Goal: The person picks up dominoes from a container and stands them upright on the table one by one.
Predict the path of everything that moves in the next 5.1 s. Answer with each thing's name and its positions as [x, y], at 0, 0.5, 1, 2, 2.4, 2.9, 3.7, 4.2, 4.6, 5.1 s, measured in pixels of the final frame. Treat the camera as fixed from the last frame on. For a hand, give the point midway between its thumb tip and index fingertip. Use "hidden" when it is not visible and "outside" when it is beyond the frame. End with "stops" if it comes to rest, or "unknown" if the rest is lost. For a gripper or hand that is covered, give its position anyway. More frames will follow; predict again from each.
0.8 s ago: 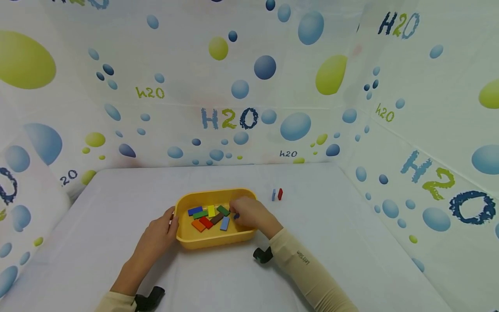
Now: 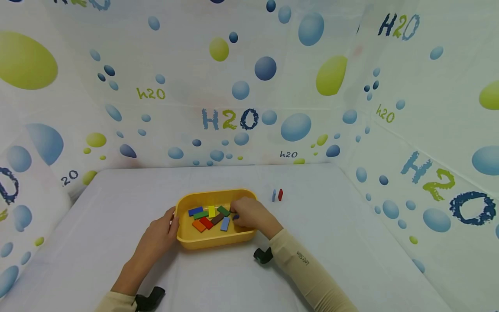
dark blue domino: [235, 217] [236, 216] [236, 214] [235, 211] [234, 209] [236, 205] [245, 197] [252, 192] [259, 189] [267, 185]
right hand: [228, 219] [227, 220] [226, 220] [224, 216] [225, 212] [227, 208] [235, 198] [243, 193] [249, 189] [258, 183]

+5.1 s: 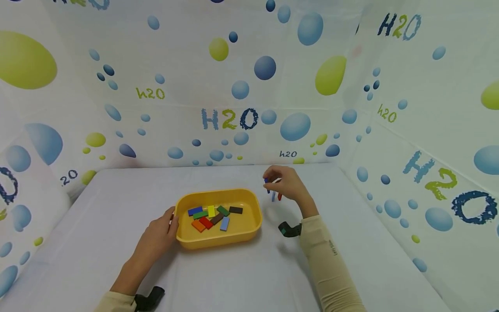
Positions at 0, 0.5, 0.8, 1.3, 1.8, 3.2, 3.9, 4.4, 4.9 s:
dark blue domino: [267, 185] [275, 183] [277, 183] [281, 182] [284, 183] [287, 190] [286, 193] stops
right hand: [258, 183] [265, 179] [268, 179] [272, 178] [275, 179] [280, 185] [280, 189] stops

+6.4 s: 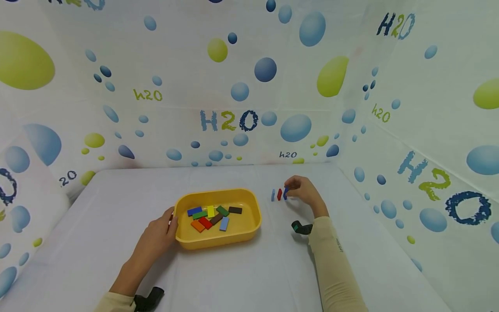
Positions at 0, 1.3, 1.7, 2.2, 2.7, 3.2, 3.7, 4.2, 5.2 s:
right hand: [280, 189] [247, 188] [235, 198] [222, 212] [223, 219] [222, 220] [224, 223] [223, 221] [223, 215]

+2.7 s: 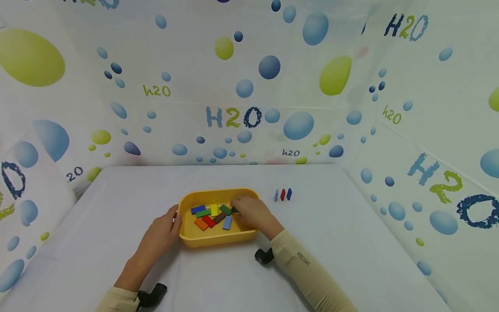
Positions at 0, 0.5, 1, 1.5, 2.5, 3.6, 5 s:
black domino: [235, 210] [236, 211] [236, 212] [238, 212] [238, 206] [253, 188] [275, 176]
right hand: [227, 213] [227, 214] [229, 217] [228, 214] [228, 208] [243, 190] [265, 176]

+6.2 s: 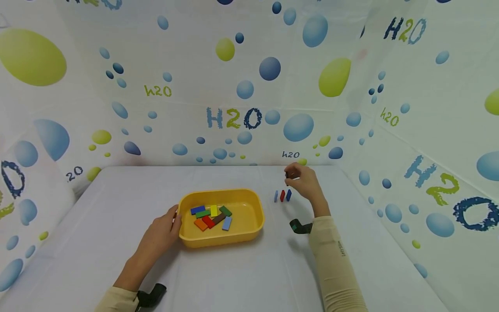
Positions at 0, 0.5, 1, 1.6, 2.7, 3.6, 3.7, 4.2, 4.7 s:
black domino: [287, 178] [290, 178] [291, 179] [297, 182] [295, 193] [297, 198] stops
right hand: [279, 176] [283, 176] [285, 176] [290, 179] [289, 190] [290, 196] [291, 196] [297, 186] [288, 180]

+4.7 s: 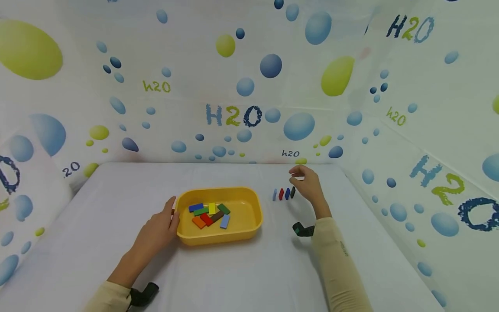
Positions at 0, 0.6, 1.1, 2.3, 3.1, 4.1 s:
light blue domino: [225, 222] [225, 222] [225, 222] [224, 224] [224, 209] [246, 194]
right hand: [284, 175] [237, 193] [224, 207] [216, 218] [217, 212] [238, 194]

